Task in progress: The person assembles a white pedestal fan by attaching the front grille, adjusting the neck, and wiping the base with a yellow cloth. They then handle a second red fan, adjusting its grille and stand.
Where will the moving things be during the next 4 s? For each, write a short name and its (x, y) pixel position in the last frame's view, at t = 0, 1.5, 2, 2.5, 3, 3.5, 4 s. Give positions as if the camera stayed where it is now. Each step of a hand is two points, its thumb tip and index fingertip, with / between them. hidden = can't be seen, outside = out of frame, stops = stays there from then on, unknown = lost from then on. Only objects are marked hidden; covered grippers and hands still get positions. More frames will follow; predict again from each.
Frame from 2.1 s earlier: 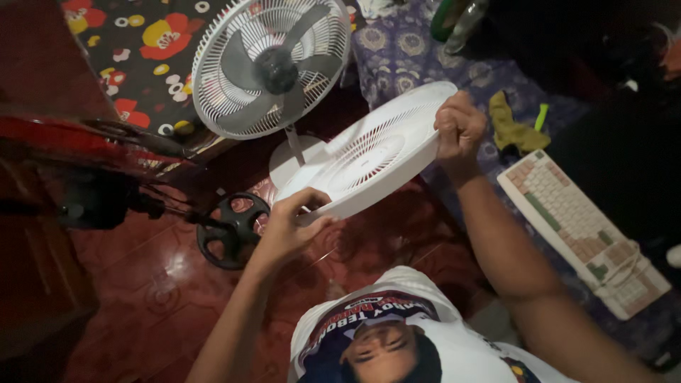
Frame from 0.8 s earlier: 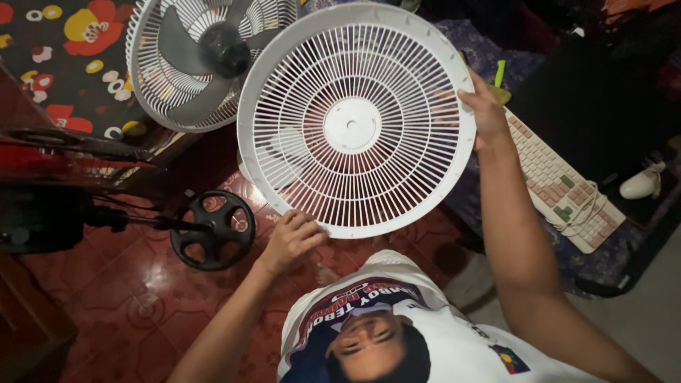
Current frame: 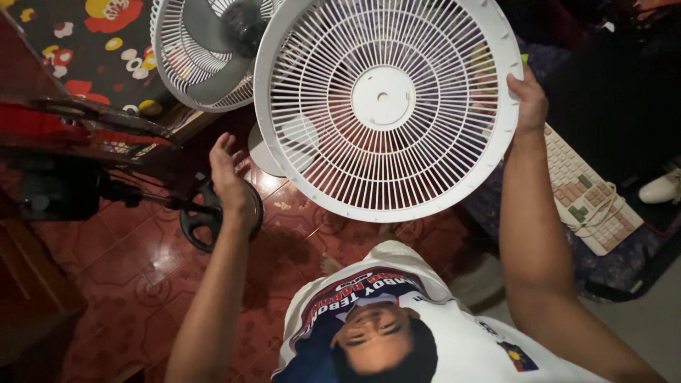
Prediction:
white round front fan grille: (384, 99) (391, 121) (381, 102) (365, 87) (353, 89) (378, 72) (370, 36)
white pedestal fan: (240, 45) (240, 45) (240, 45) (232, 53) (236, 17) (238, 48) (296, 102)
left hand: (222, 150)/(226, 135) (225, 97)/(213, 87) (158, 18)/outside (231, 49)/(255, 30) (255, 42)/(276, 22) (253, 89)/(265, 35) (309, 127)/(281, 83)
right hand: (512, 77)/(505, 55) (464, 57)/(459, 38) (436, 41)/(438, 14) (410, 41)/(424, 15) (401, 54)/(417, 34) (428, 14)/outside outside

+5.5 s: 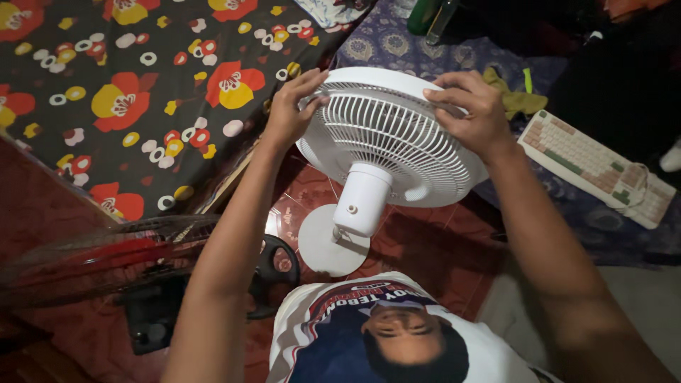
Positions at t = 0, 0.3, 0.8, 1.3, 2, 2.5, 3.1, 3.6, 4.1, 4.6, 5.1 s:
white round front fan grille: (388, 115) (385, 116) (385, 120) (384, 117) (382, 121) (381, 121) (381, 117) (376, 103) (375, 101) (410, 119) (414, 131)
white pedestal fan: (367, 186) (361, 187) (356, 189) (356, 188) (358, 192) (359, 193) (364, 194) (364, 194) (360, 199) (374, 210) (371, 205)
left hand: (325, 101)/(326, 71) (328, 95)/(331, 73) (327, 93)/(332, 75) (326, 92)/(330, 72) (315, 94)/(316, 88) (318, 97)/(322, 86) (311, 88)/(319, 77) (288, 77)/(294, 62) (373, 127)/(376, 119) (391, 149)/(390, 141) (389, 131)/(390, 121)
right hand: (437, 107)/(427, 92) (438, 109)/(430, 97) (433, 110)/(429, 100) (432, 114)/(428, 105) (421, 117)/(420, 106) (425, 120)/(422, 101) (422, 88)/(415, 80) (424, 85)/(413, 57) (420, 76)/(417, 47) (452, 105)/(443, 70) (455, 123)/(437, 96)

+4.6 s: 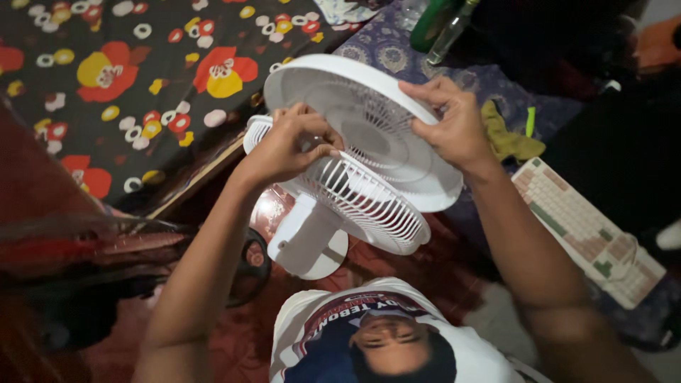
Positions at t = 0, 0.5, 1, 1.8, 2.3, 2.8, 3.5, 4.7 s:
white round front fan grille: (364, 130) (367, 142) (361, 142) (358, 149) (357, 150) (357, 151) (362, 152) (360, 146)
left hand: (337, 157)/(338, 149) (343, 138)/(343, 128) (345, 135)/(335, 119) (344, 133)/(339, 120) (341, 130)/(334, 112) (347, 129)/(342, 111) (325, 120)/(327, 92) (304, 105)/(314, 94)
right hand: (409, 122)/(401, 84) (411, 141)/(393, 110) (398, 156)/(397, 128) (396, 162)/(390, 136) (399, 161)/(395, 134) (399, 161)/(392, 134) (395, 165)/(390, 137) (420, 176)/(426, 149)

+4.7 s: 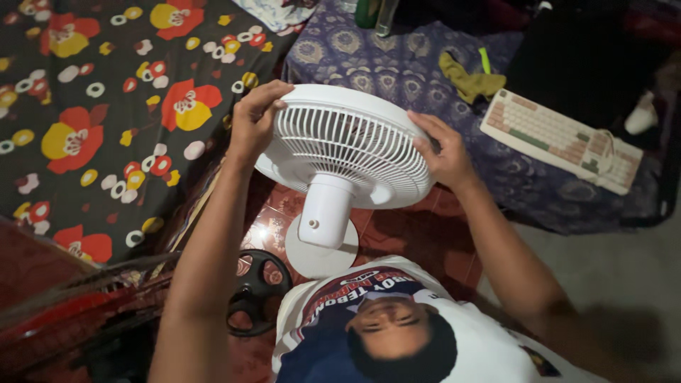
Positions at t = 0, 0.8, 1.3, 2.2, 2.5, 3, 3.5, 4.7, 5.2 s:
white round front fan grille: (346, 127) (355, 125) (349, 130) (342, 130) (342, 127) (341, 120) (341, 118) (343, 110) (341, 123)
white pedestal fan: (330, 198) (338, 195) (338, 198) (331, 199) (330, 196) (329, 187) (330, 184) (323, 172) (322, 185)
left hand: (281, 104)/(288, 90) (292, 100)/(298, 87) (286, 112)/(296, 93) (290, 109)/(297, 98) (283, 110)/(295, 98) (269, 112)/(276, 91) (262, 120)/(265, 105) (266, 95)/(267, 76) (380, 135)/(369, 94)
right hand: (411, 138)/(409, 112) (414, 132)/(407, 109) (416, 130)/(407, 111) (409, 128)/(401, 112) (405, 123)/(398, 107) (403, 114)/(396, 100) (404, 111)/(397, 96) (428, 142)/(431, 119) (422, 180)/(422, 148)

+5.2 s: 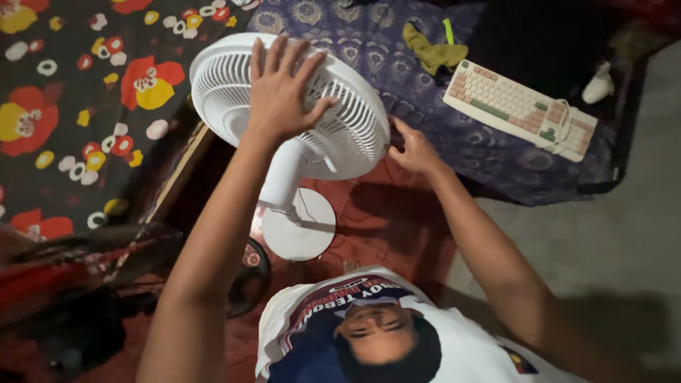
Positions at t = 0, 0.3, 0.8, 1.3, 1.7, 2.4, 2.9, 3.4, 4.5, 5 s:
white round front fan grille: (297, 90) (301, 98) (296, 104) (298, 104) (301, 103) (300, 95) (289, 88) (285, 88) outside outside
white pedestal fan: (284, 160) (289, 166) (285, 169) (288, 168) (289, 167) (289, 160) (275, 155) (273, 160) (228, 73) (228, 72)
left hand: (337, 100)/(321, 53) (338, 103)/(322, 61) (335, 110)/(318, 66) (337, 107)/(320, 62) (340, 109)/(323, 63) (344, 108)/(327, 53) (242, 195)/(225, 188) (284, 199)/(277, 180) (251, 112)/(237, 104) (253, 109)/(240, 103)
right hand: (390, 147)/(388, 113) (390, 145)/(389, 117) (375, 161)/(374, 131) (378, 159)/(378, 137) (384, 157)/(383, 141) (374, 160)/(371, 137) (368, 154)/(368, 134) (365, 158)/(362, 147) (376, 63)/(374, 39) (377, 52)/(377, 30)

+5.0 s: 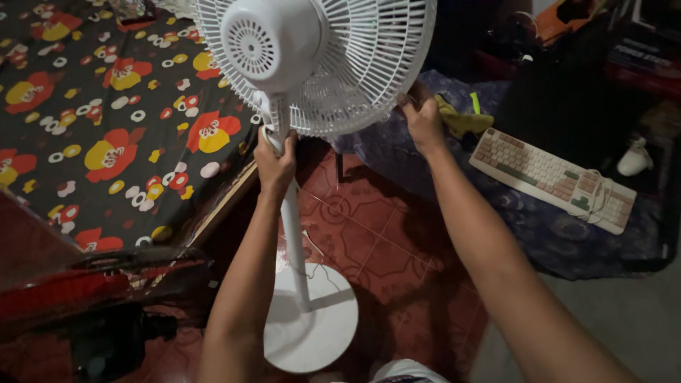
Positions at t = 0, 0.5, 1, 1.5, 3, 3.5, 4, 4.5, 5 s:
white round front fan grille: (322, 51) (289, 45) (281, 46) (280, 47) (234, 60) (224, 51) (213, 46) (205, 52) (210, 51)
white pedestal fan: (277, 104) (270, 106) (269, 107) (264, 108) (257, 114) (288, 95) (285, 87) (281, 91) (292, 89)
left hand: (291, 133)/(282, 128) (293, 133)/(282, 127) (292, 132)/(280, 126) (290, 131)/(281, 130) (283, 133)/(270, 135) (311, 147)/(291, 127) (258, 130)/(240, 113) (251, 130)/(243, 119) (242, 132)/(230, 118)
right hand: (400, 97)/(401, 81) (349, 110)/(360, 86) (339, 109)/(350, 77) (345, 102)/(341, 89) (325, 200)/(320, 181) (315, 183)/(322, 165) (318, 181)/(325, 167) (317, 184)/(321, 171) (323, 182)/(325, 172)

